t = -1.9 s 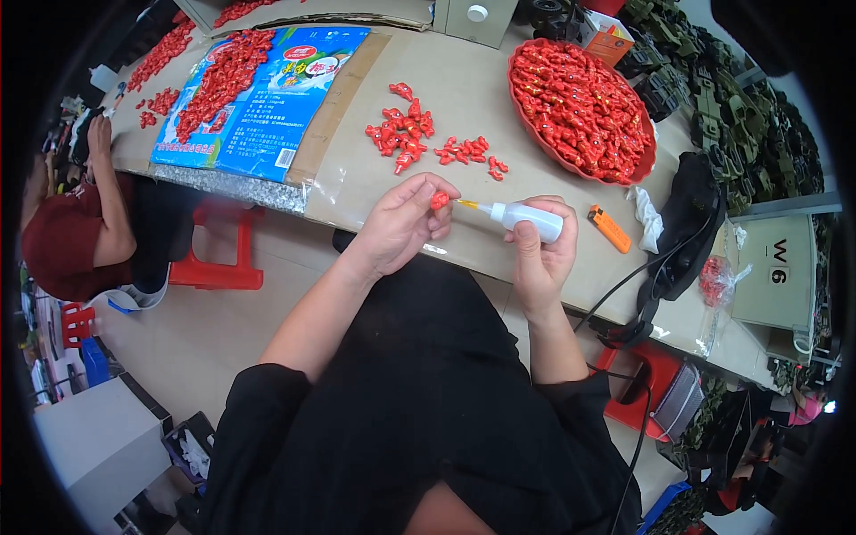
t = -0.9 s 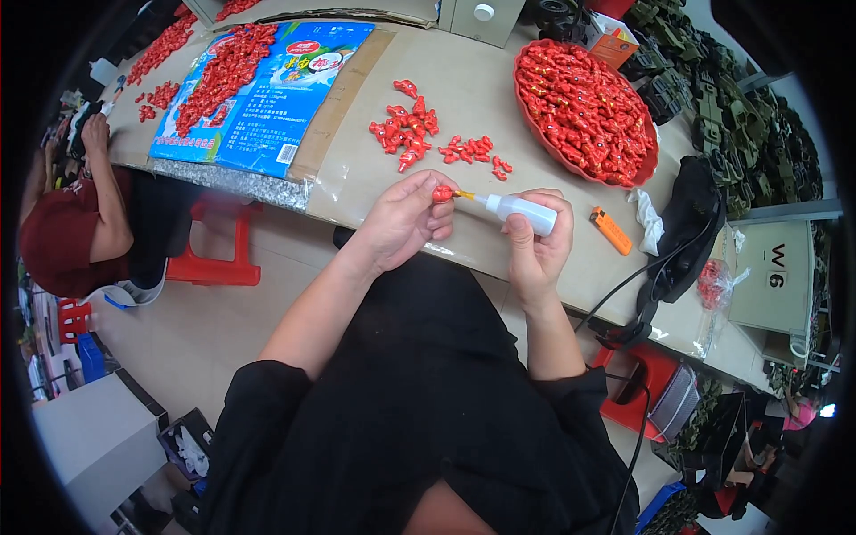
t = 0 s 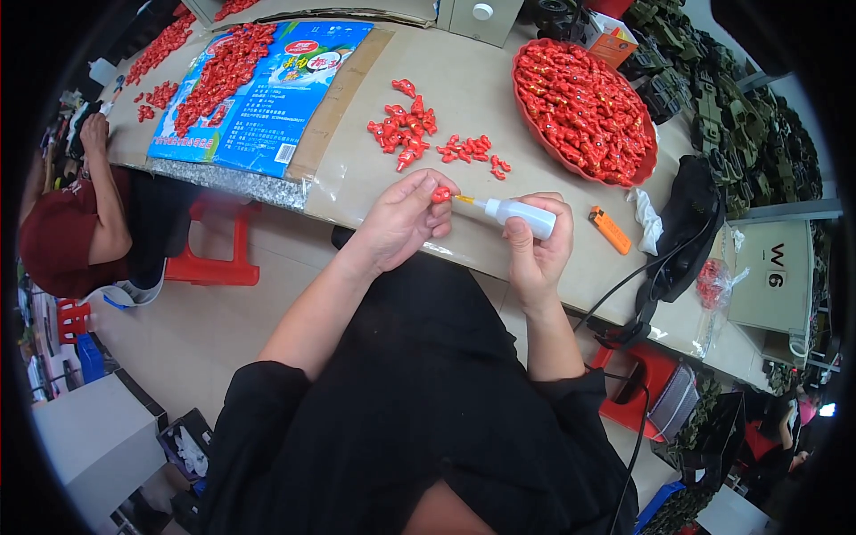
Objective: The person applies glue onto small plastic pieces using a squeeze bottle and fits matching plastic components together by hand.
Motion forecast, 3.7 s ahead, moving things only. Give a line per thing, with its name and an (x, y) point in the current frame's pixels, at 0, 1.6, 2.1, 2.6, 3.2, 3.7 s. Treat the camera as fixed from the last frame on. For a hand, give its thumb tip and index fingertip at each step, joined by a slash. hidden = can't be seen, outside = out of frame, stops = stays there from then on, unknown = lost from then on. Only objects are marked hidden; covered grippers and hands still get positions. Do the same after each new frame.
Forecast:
red plastic figure body with gold markings: (440, 194) (443, 200) (447, 200) (450, 206) stops
left hand: (433, 177)/(455, 193) (436, 182)/(455, 194) (437, 187)/(453, 193) (440, 194)/(452, 194) stops

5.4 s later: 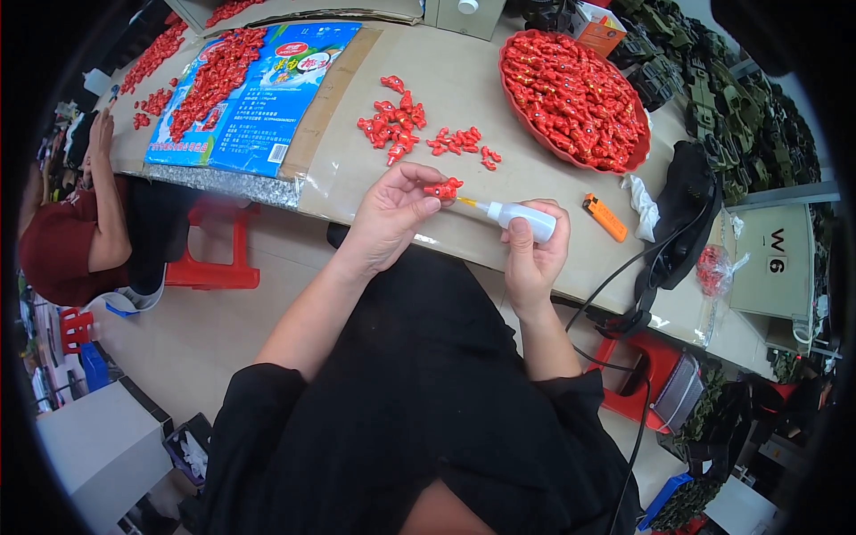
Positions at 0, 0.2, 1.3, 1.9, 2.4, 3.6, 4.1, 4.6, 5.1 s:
white glue squeeze bottle with yellow nozzle: (522, 218) (535, 204) (551, 191) stops
red plastic figure body with gold markings: (443, 190) (445, 190) (443, 196) (442, 196) (441, 196) (469, 224) stops
small red plastic part: (488, 165) (488, 165) (488, 165) (492, 169) (479, 191) (484, 226) stops
right hand: (517, 220)/(529, 209) (540, 210)/(546, 196) (501, 189)/(508, 180) (498, 177)/(503, 166) (487, 200)/(485, 193) (491, 235)/(492, 230) stops

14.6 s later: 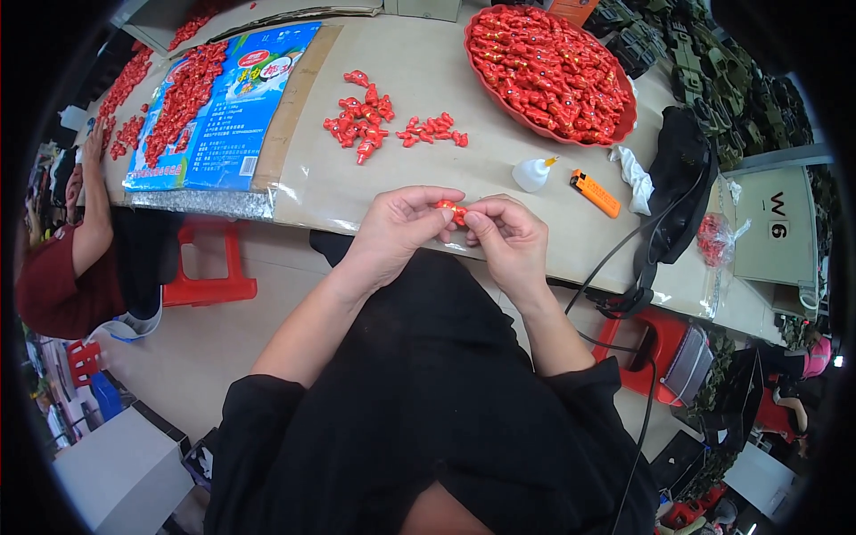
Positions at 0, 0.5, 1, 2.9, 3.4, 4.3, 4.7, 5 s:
small red plastic part: (460, 218) (461, 216) (459, 216) (460, 215) (458, 216) (468, 214) (473, 211) (476, 210)
left hand: (451, 215)/(462, 197) (451, 212)/(463, 196) (451, 214)/(463, 198) (452, 214)/(466, 195) (449, 212)/(463, 197) (450, 220)/(457, 181) (444, 200)/(461, 194) (450, 197)/(467, 192)

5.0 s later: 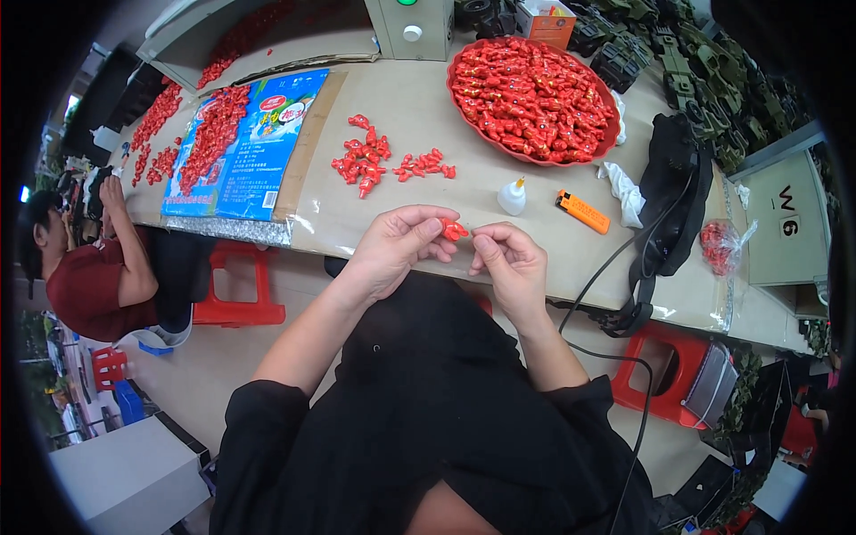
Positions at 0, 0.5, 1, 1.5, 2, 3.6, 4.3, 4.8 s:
small red plastic part: (464, 234) (467, 240) (464, 242) (459, 244) (456, 246) stops
left hand: (438, 223)/(456, 218) (450, 237)/(466, 224) (447, 242)/(458, 235) (445, 255)/(452, 237) (441, 256)/(447, 238) (441, 243)/(454, 228) stops

